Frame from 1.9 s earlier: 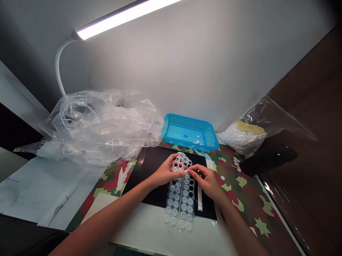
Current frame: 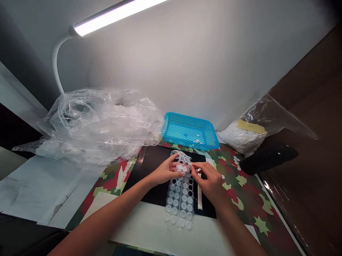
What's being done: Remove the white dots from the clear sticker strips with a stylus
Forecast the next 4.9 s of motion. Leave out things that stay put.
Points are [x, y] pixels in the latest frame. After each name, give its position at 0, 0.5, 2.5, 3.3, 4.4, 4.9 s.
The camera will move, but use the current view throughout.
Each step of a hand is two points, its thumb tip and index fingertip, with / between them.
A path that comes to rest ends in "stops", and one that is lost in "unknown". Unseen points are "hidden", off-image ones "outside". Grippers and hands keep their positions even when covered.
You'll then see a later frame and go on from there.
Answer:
right hand: [193, 168]/[189, 166] [188, 172]/[184, 169] [210, 151]/[208, 148] [181, 176]/[177, 173] [195, 164]/[192, 166] [182, 177]/[176, 173]

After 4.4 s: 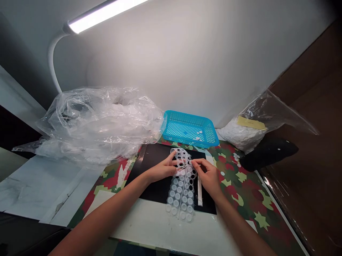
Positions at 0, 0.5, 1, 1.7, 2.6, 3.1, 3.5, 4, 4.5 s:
right hand: [195, 161]/[192, 163] [182, 174]/[176, 171] [182, 172]/[178, 171] [182, 175]/[177, 172] [196, 164]/[193, 164] [189, 174]/[184, 172] [191, 167]/[189, 170] [195, 164]/[193, 165] [187, 175]/[182, 174]

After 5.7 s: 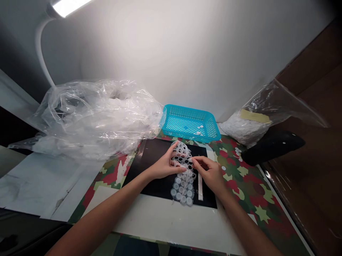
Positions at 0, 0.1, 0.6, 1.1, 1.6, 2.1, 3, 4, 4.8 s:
left hand: [185, 168]/[178, 141] [185, 166]/[178, 141] [177, 157]/[169, 152] [177, 153]/[173, 155] [185, 161]/[177, 152] [186, 165]/[183, 149] [185, 167]/[181, 144] [187, 168]/[184, 145] [186, 165]/[185, 148]
right hand: [193, 161]/[191, 162] [193, 161]/[190, 162] [191, 160]/[187, 159] [191, 160]/[187, 159] [190, 164]/[183, 159] [191, 158]/[189, 159] [189, 167]/[185, 163] [193, 161]/[192, 161] [190, 165]/[188, 164]

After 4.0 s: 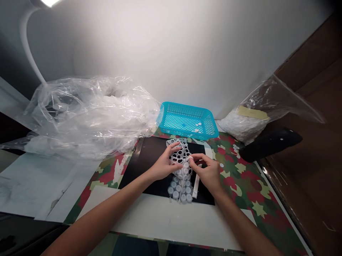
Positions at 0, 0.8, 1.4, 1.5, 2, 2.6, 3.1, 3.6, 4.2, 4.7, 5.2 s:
clear strip of white dots: [181, 171] [179, 170] [180, 170] [180, 170] [179, 170] [179, 170] [177, 168] [177, 169] [176, 169] stops
left hand: [184, 166]/[181, 143] [183, 163]/[183, 146] [184, 163]/[184, 144] [184, 163]/[183, 144] [185, 162]/[179, 142] [183, 164]/[181, 143] [180, 161]/[182, 148] [186, 165]/[184, 151] [180, 167]/[184, 158] [182, 168]/[183, 168] [179, 163]/[179, 163]
right hand: [191, 159]/[190, 159] [188, 163]/[185, 162] [190, 159]/[189, 158] [189, 159]/[188, 158] [187, 161]/[185, 161] [191, 159]/[190, 158] [190, 161]/[188, 160] [191, 163]/[189, 162] [190, 165]/[187, 164] [190, 165]/[187, 165] [192, 162]/[191, 161]

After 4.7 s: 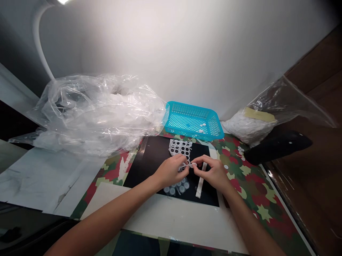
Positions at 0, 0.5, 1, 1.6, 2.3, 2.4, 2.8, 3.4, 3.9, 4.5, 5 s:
clear strip of white dots: [180, 168] [179, 166] [178, 164] [181, 162] [186, 163] [186, 163] [185, 164] [184, 178] [188, 178] stops
white stylus: [201, 179] [201, 179] [201, 179] [201, 179] [201, 179] [201, 179] [201, 179] [201, 179] [201, 179] [201, 179] [252, 178]
small white dot: [192, 165] [195, 163] [210, 125] hidden hidden hidden hidden hidden hidden hidden hidden
left hand: [187, 168]/[187, 168] [184, 163]/[184, 163] [180, 148]/[182, 144] [181, 153]/[177, 134] [184, 154]/[183, 135] [184, 154]/[184, 136] [181, 161]/[189, 149] [178, 154]/[181, 149] [184, 173]/[193, 162] [202, 242]/[204, 208] [199, 234]/[201, 205]
right hand: [194, 165]/[192, 165] [197, 162]/[195, 161] [212, 128]/[210, 125] [189, 153]/[194, 156] [199, 154]/[204, 154] [198, 154]/[203, 155] [191, 166]/[191, 158] [189, 191]/[183, 178] [205, 202]/[193, 191] [213, 169]/[203, 171] [234, 177]/[228, 176]

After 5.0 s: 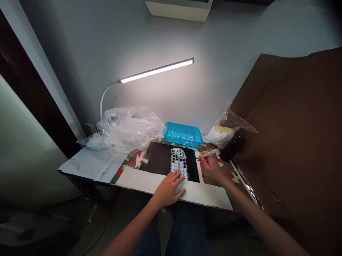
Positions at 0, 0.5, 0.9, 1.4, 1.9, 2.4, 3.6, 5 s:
white stylus: [208, 154] [210, 170] [198, 159] [192, 154] [193, 162] [190, 171] [193, 165] [189, 165]
left hand: [186, 192]/[187, 178] [184, 188]/[184, 179] [187, 181]/[184, 178] [172, 157]/[170, 156] [174, 163]/[173, 160] [177, 172]/[177, 155] [179, 169]/[179, 156] [177, 169]/[178, 154]
right hand: [201, 156]/[200, 158] [199, 164]/[198, 164] [188, 159]/[187, 158] [183, 154]/[180, 154] [183, 162]/[180, 163] [183, 167]/[178, 166] [183, 165]/[179, 165] [182, 167]/[176, 164]

